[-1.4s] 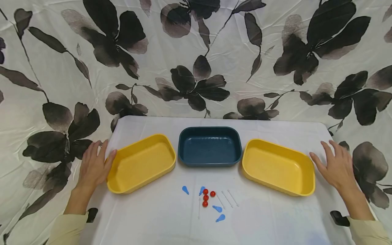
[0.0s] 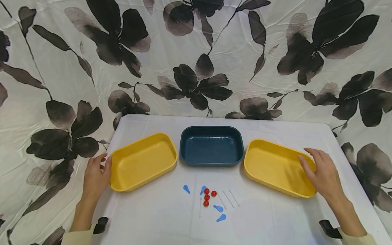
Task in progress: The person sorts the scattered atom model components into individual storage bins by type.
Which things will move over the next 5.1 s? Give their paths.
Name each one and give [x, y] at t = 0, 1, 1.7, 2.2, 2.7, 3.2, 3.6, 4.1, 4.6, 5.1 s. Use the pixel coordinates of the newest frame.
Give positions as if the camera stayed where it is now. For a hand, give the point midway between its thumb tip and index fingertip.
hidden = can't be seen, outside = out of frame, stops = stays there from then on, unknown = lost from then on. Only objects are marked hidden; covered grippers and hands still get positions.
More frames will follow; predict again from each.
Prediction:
white cotton swab: [234, 198] [234, 198] [234, 198] [234, 198] [234, 198] [234, 198] [234, 198] [232, 195] [230, 190] [227, 183]
right hand: [295, 154] [274, 160] [257, 163] [243, 168] [232, 173] [223, 182] [221, 188] [222, 191] [222, 187] [218, 179]

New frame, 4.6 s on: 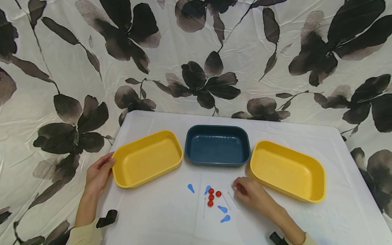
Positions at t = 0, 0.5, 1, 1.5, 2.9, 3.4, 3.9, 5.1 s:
white cotton swab: [236, 191] [232, 184] [226, 173] [220, 164] [193, 150] [182, 148] [173, 150] [164, 159]
right hand: [228, 188] [224, 179] [218, 169] [211, 158] [185, 142] [174, 139] [165, 141] [156, 151]

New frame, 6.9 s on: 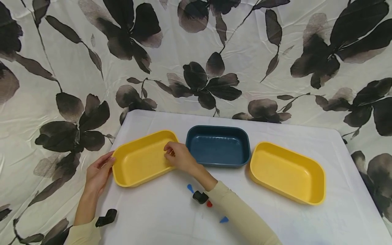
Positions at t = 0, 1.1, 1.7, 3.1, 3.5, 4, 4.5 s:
white cotton swab: hidden hidden [233, 201] [233, 201] [233, 201] [230, 196] [225, 187]
right hand: [160, 153] [181, 156] [200, 161] [224, 188] [223, 193] [223, 191] [219, 182]

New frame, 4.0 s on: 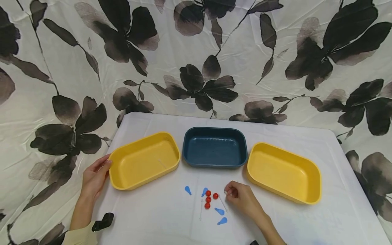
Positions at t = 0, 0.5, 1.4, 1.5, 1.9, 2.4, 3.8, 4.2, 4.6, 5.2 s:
white cotton swab: [227, 197] [222, 188] [216, 176] [215, 175] [211, 172] [204, 167] [179, 154] [173, 153] [167, 153] [160, 156]
right hand: [220, 192] [216, 184] [209, 170] [208, 169] [203, 165] [197, 159] [172, 146] [165, 145] [159, 146] [152, 149]

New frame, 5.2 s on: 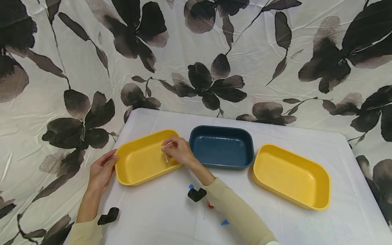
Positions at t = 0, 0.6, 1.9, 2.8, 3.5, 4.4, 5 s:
white cotton swab: [166, 154] [161, 159] stops
right hand: [158, 147] [154, 152] [156, 154] [162, 151] [173, 153] [191, 169] [206, 175]

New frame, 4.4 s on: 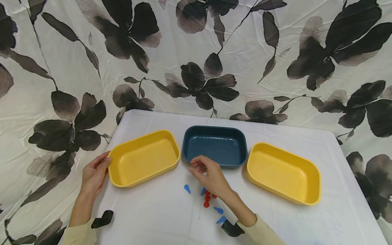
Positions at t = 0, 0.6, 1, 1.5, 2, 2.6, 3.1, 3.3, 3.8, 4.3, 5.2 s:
white cotton swab: hidden [222, 203] [222, 203] [222, 203] [221, 202] [219, 196] [217, 186] [215, 184] [208, 177] [198, 170] [179, 161]
right hand: [185, 167] [200, 173] [208, 180] [213, 190] [212, 194] [213, 190] [211, 182] [208, 179] [202, 173] [192, 165] [175, 154]

